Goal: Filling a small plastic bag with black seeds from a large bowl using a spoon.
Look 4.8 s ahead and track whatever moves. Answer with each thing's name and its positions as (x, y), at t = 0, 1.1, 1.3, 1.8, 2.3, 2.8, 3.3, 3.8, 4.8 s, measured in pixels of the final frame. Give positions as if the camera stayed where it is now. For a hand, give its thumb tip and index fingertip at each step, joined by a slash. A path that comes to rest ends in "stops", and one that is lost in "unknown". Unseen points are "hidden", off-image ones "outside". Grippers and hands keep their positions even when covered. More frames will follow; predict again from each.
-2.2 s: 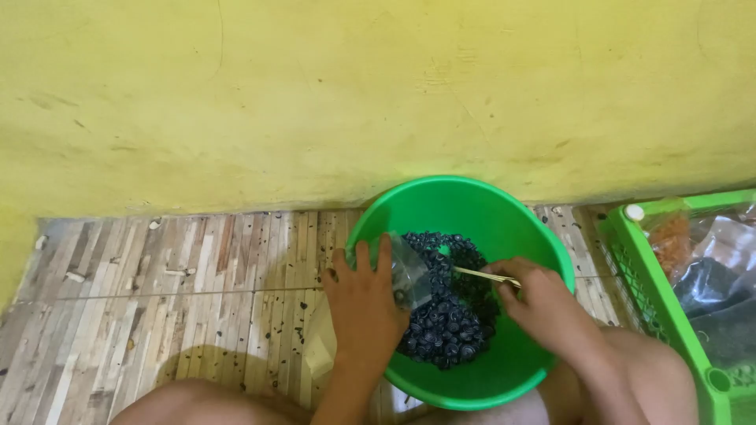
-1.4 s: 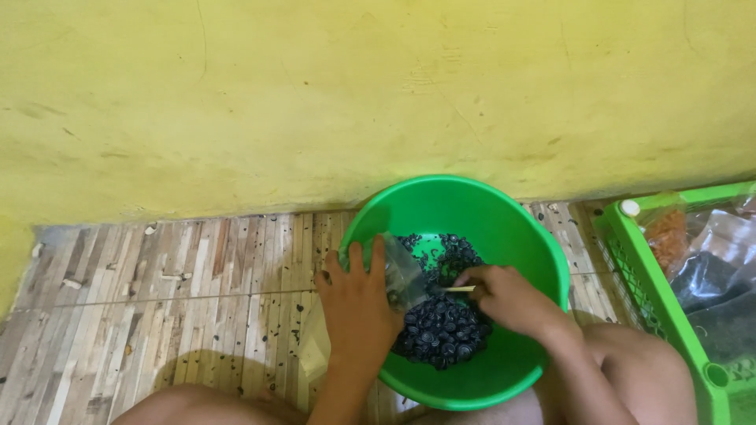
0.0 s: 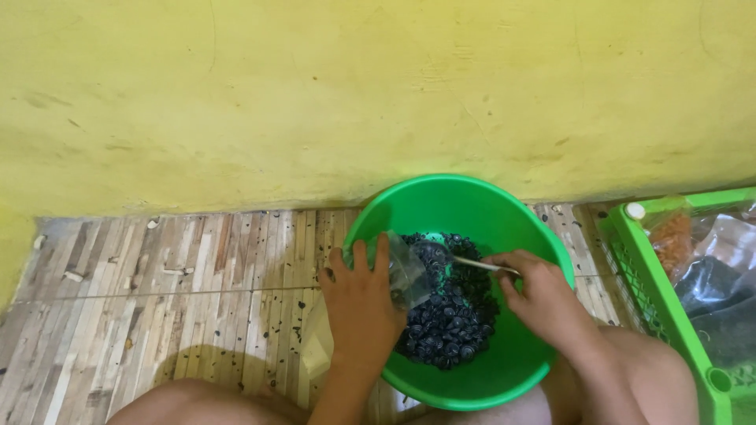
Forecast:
metal spoon: (468, 262) (473, 252) (455, 287) (472, 281) (503, 305) (469, 298) (473, 259) (461, 287) (456, 273)
right hand: (503, 278)/(482, 265) (526, 290)/(490, 252) (502, 307)/(450, 288) (501, 291)/(483, 285) (543, 319)/(507, 301) (495, 303)/(472, 301) (523, 281)/(495, 259) (483, 296)/(462, 287) (484, 296)/(453, 271)

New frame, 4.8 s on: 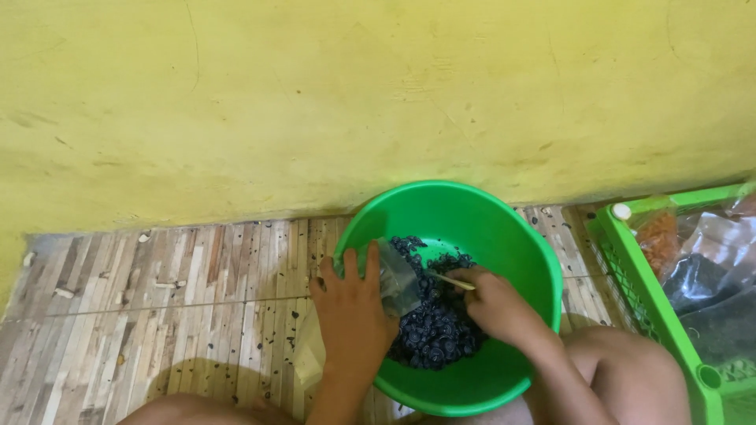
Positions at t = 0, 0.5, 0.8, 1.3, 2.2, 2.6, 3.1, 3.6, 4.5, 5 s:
metal spoon: (446, 279) (458, 250) (450, 296) (450, 282) (463, 288) (463, 287) (450, 289) stops
right hand: (477, 300)/(445, 277) (516, 292)/(481, 255) (468, 308)/(438, 296) (486, 289)/(468, 283) (502, 296)/(472, 285) (491, 298)/(468, 282) (436, 337)/(424, 306) (430, 339)/(435, 325) (438, 332)/(437, 324) (437, 319)/(435, 318)

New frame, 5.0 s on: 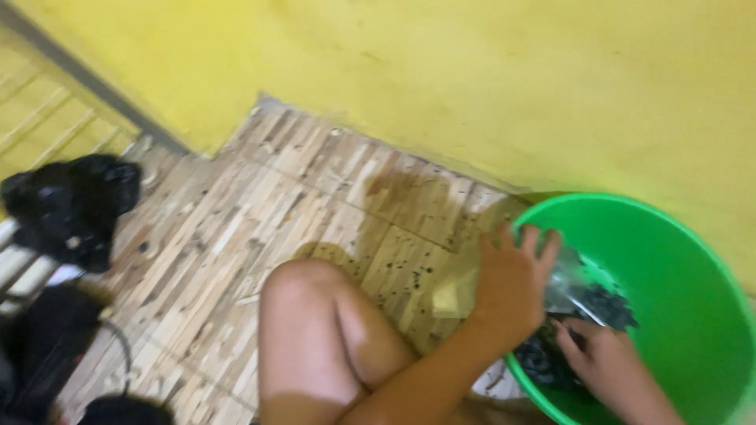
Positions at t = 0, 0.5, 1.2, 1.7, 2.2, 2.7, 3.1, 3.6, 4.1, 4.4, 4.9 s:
metal spoon: (584, 308) (584, 308) (584, 308) (575, 305) (585, 318) (590, 354) (626, 320) (594, 307) (630, 318) (634, 341) (634, 329)
left hand: (543, 299)/(553, 233) (546, 305)/(573, 241) (529, 309)/(551, 236) stops
right hand: (557, 335)/(552, 333) (559, 334)/(555, 352) (548, 331)/(553, 328) (604, 345)/(593, 311) (600, 336)/(591, 344) (620, 371)/(579, 358) (664, 345)/(643, 336) (641, 358)/(590, 304) (675, 353)/(646, 333) (711, 398)/(653, 348) (674, 355)/(648, 340)

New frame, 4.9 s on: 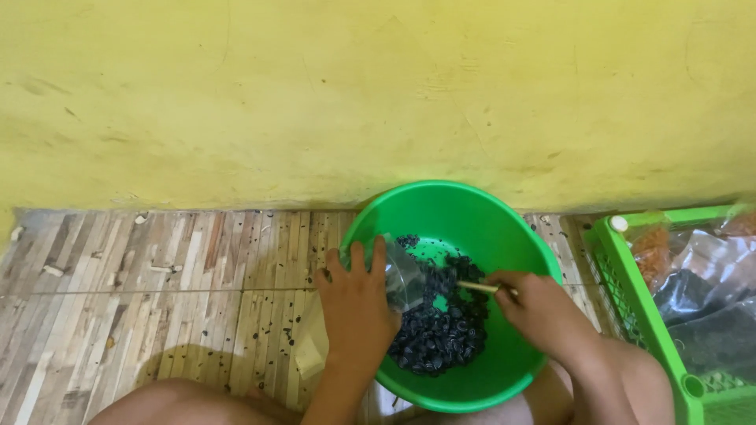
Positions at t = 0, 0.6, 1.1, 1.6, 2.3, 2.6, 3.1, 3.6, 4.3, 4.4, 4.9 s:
metal spoon: (470, 284) (462, 334) (460, 278) (454, 327) (465, 282) (451, 304) (468, 262) (457, 284) (446, 292) (447, 286) (463, 251)
right hand: (500, 294)/(483, 288) (496, 343)/(464, 337) (500, 295)/(478, 280) (470, 326)/(448, 328) (515, 319)/(474, 286) (471, 310)/(449, 305) (516, 305)/(486, 266) (481, 294)/(465, 287) (463, 300)/(433, 288) (467, 292)/(445, 288) (509, 287)/(480, 254)

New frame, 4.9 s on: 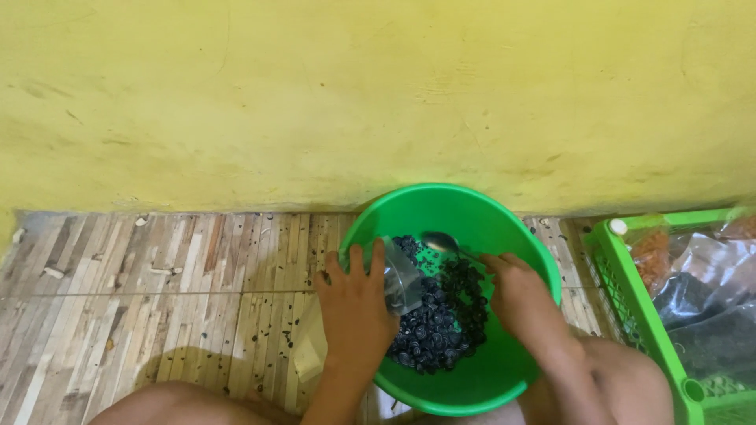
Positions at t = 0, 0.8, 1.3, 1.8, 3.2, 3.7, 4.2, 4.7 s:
metal spoon: (463, 253) (455, 284) (455, 315) (451, 275) (448, 286) (441, 288) stops
right hand: (509, 289)/(480, 256) (484, 292)/(464, 284) (473, 314)/(451, 317) (487, 291)/(465, 276) (480, 295)/(456, 284) (417, 336)/(433, 357) (572, 263)/(520, 254) (447, 302)/(450, 282)

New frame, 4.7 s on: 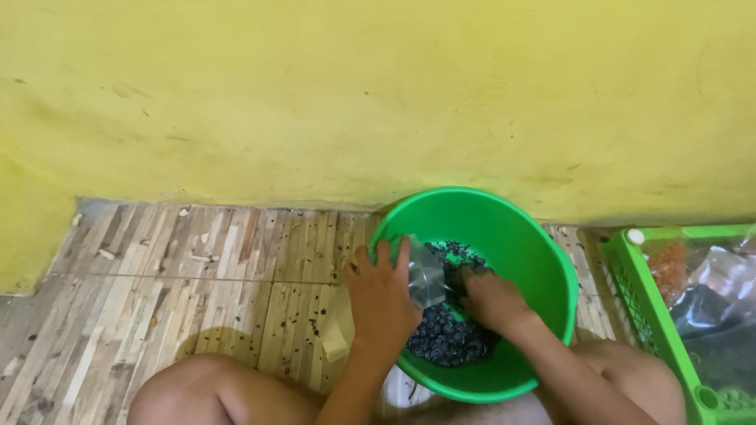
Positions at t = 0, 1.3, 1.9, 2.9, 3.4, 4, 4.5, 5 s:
metal spoon: (454, 287) (488, 288) (468, 310) (465, 272) (487, 278) (471, 319) (478, 276) (461, 302)
right hand: (463, 301)/(467, 283) (509, 291)/(496, 298) (506, 323)/(464, 312) (495, 289)/(449, 272) (512, 281)/(493, 283) (491, 322)/(461, 321) (504, 288)/(480, 274) (472, 311)/(450, 306)

